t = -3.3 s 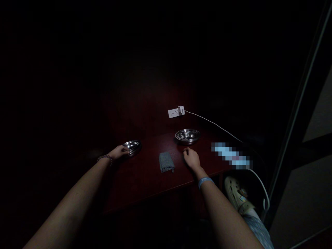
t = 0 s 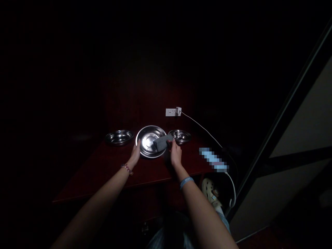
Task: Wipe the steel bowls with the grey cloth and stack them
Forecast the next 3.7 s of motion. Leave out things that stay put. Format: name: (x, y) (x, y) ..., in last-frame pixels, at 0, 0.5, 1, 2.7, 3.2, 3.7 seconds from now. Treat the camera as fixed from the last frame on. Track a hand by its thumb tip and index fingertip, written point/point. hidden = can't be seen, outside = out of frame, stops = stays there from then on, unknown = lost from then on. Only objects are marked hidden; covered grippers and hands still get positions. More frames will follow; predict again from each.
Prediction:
round steel bowl: (151, 142) (153, 143) (156, 145) stops
grey cloth: (163, 142) (164, 144) (168, 144) (172, 145) (170, 145) hidden
right hand: (173, 139)/(166, 141) (163, 150)/(168, 140) (166, 147)/(174, 141) (174, 144)/(174, 141) (170, 143)/(170, 143) unknown

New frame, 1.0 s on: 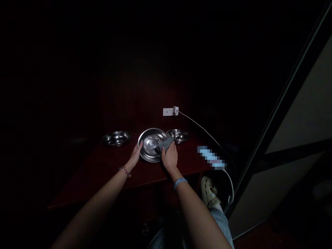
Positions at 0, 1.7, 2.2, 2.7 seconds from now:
right hand: (163, 147)/(172, 140) (172, 143)/(172, 141) (168, 143)/(168, 142) unknown

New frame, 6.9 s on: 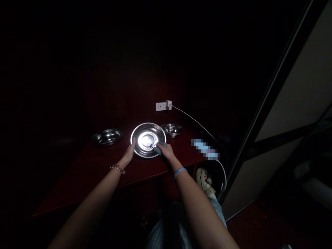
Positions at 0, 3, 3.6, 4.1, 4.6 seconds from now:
round steel bowl: (148, 140) (148, 141) (150, 137) (148, 143) (154, 136)
grey cloth: (159, 147) (161, 145) (160, 145) (161, 147) (165, 143)
left hand: (136, 138)/(140, 138) (137, 141)/(138, 139) (143, 145)/(143, 139) (136, 144)/(138, 140) (144, 144)/(140, 134)
right hand: (157, 143)/(156, 146) (159, 142)/(158, 142) (158, 142)/(157, 144) (158, 144)/(157, 145) (163, 140)/(162, 141)

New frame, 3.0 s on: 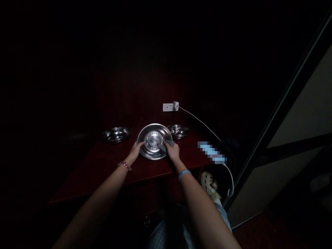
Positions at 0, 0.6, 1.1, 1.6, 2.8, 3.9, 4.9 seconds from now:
round steel bowl: (155, 141) (156, 138) (154, 143) (160, 137) (156, 143) (155, 143) (158, 137)
left hand: (144, 141)/(145, 138) (150, 145)/(149, 138) (143, 143)/(144, 140) (151, 144)/(147, 133) (145, 143)/(146, 140) (144, 140)/(144, 139) (152, 144)/(151, 137)

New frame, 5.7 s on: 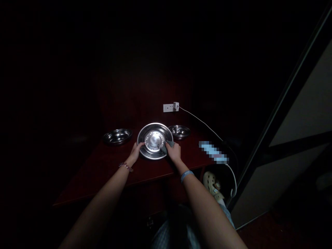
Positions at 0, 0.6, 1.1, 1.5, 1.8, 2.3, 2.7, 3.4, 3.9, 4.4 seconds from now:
right hand: (166, 143)/(165, 144) (170, 140)/(170, 139) (170, 139)/(170, 138) (167, 140)/(168, 140) (162, 140)/(163, 141) (159, 141)/(162, 140) (161, 143)/(161, 144) (161, 144)/(161, 149) stops

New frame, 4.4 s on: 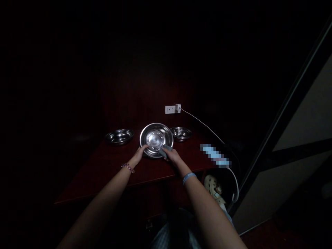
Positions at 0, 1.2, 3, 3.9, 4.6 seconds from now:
right hand: (161, 147)/(162, 151) (165, 146)/(163, 151) (164, 148)/(163, 152) (165, 148)/(164, 152) (168, 147)/(167, 149)

